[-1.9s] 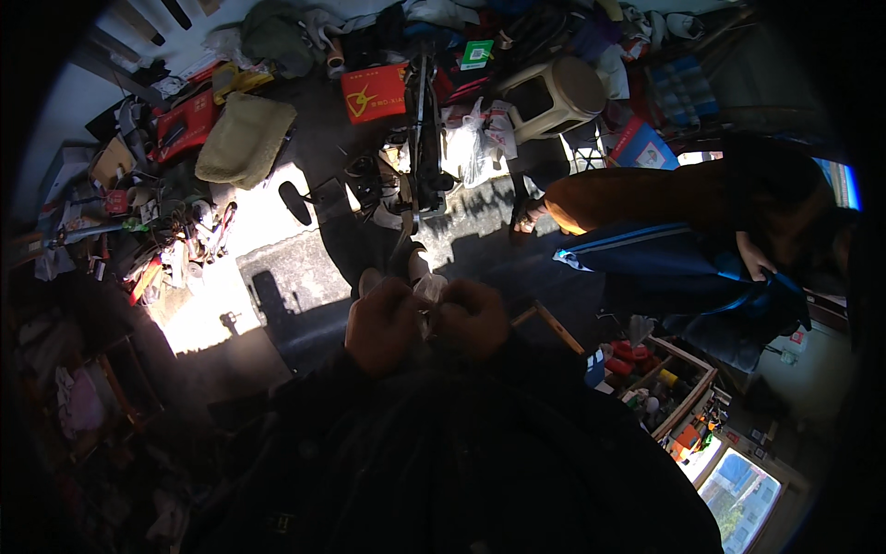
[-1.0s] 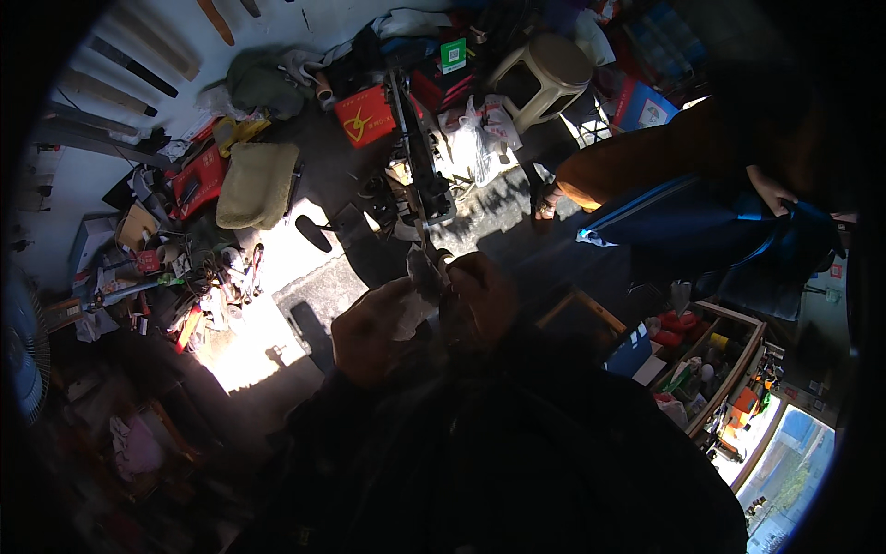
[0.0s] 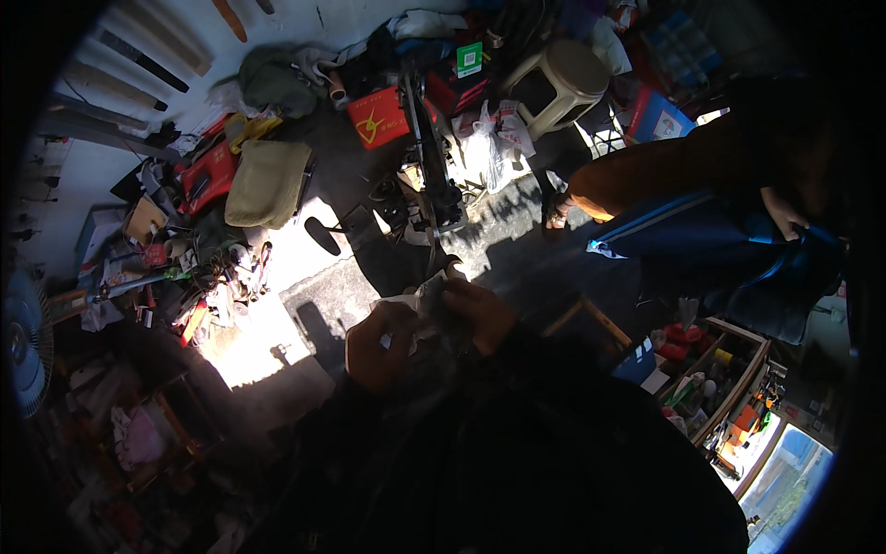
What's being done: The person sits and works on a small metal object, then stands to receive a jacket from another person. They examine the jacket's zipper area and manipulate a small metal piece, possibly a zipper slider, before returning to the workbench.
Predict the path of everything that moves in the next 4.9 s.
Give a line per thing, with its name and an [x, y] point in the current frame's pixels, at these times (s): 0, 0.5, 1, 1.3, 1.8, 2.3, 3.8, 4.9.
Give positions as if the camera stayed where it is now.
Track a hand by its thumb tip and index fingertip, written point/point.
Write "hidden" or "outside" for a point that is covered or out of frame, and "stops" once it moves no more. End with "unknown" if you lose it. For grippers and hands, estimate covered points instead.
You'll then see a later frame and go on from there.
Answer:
small clear plastic bag: [419, 303] [372, 223] [413, 169] hidden hidden hidden hidden hidden
small metal zipper slider: hidden hidden hidden hidden hidden [599, 394] hidden [668, 450]
black jacket with blue trim: [720, 256] [720, 256] [720, 256] [720, 256] [720, 256] [720, 256] [685, 170] [691, 248]
left hand: [412, 324]/[410, 314] [375, 232]/[374, 227] [417, 170]/[413, 170] [390, 184]/[389, 184] [462, 311]/[468, 297] [588, 394]/[603, 388] [649, 300]/[651, 298] [673, 441]/[680, 447]
right hand: [444, 297]/[432, 291] [499, 358]/[504, 350] [515, 341]/[516, 339] [513, 347]/[516, 346] [486, 324]/[468, 318] [598, 402]/[587, 400] [639, 437]/[635, 436] [672, 453]/[666, 447]

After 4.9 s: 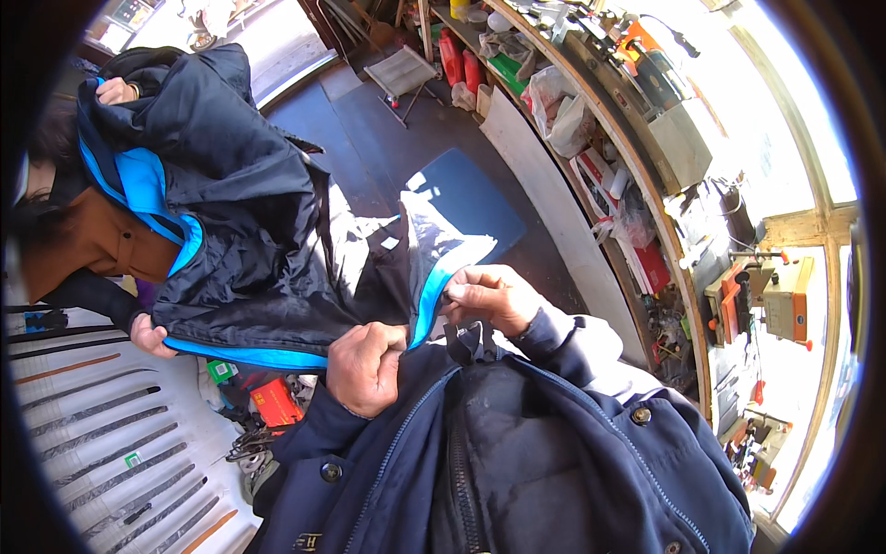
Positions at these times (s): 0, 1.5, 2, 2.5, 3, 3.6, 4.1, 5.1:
small metal zipper slider: [448, 296] [469, 248] [457, 248] [453, 255] [457, 250] [454, 265] [454, 265] hidden
black jacket with blue trim: [256, 229] [291, 181] [292, 178] [284, 180] [277, 184] stops
left hand: [395, 345]/[398, 339] [450, 258]/[447, 248] [441, 254]/[442, 242] [437, 255]/[438, 243] [441, 256]/[443, 252] [443, 279]/[439, 272] [443, 275]/[440, 271] [432, 258]/[432, 276]
right hand: [454, 289]/[447, 298] [481, 251]/[470, 250] [469, 252]/[457, 252] [462, 263]/[459, 260] [463, 254]/[467, 260] [461, 269]/[464, 271] [462, 268]/[462, 270] [459, 279]/[456, 267]

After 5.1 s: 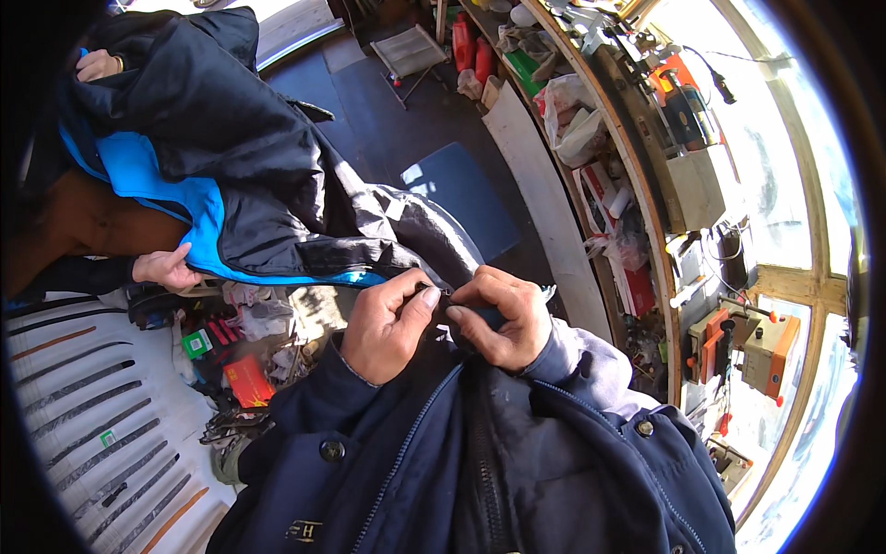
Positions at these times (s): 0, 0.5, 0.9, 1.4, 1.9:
black jacket with blue trim: [270, 180] [304, 174] [304, 160] [385, 132] [436, 134]
left hand: [434, 292]/[432, 309] [306, 257]/[300, 266] [438, 298]/[439, 283] [473, 267]/[475, 258] [508, 249]/[503, 246]
right hand: [459, 316]/[458, 303] [446, 302]/[447, 292] [459, 308]/[463, 295] [689, 274]/[689, 272] [676, 261]/[677, 257]

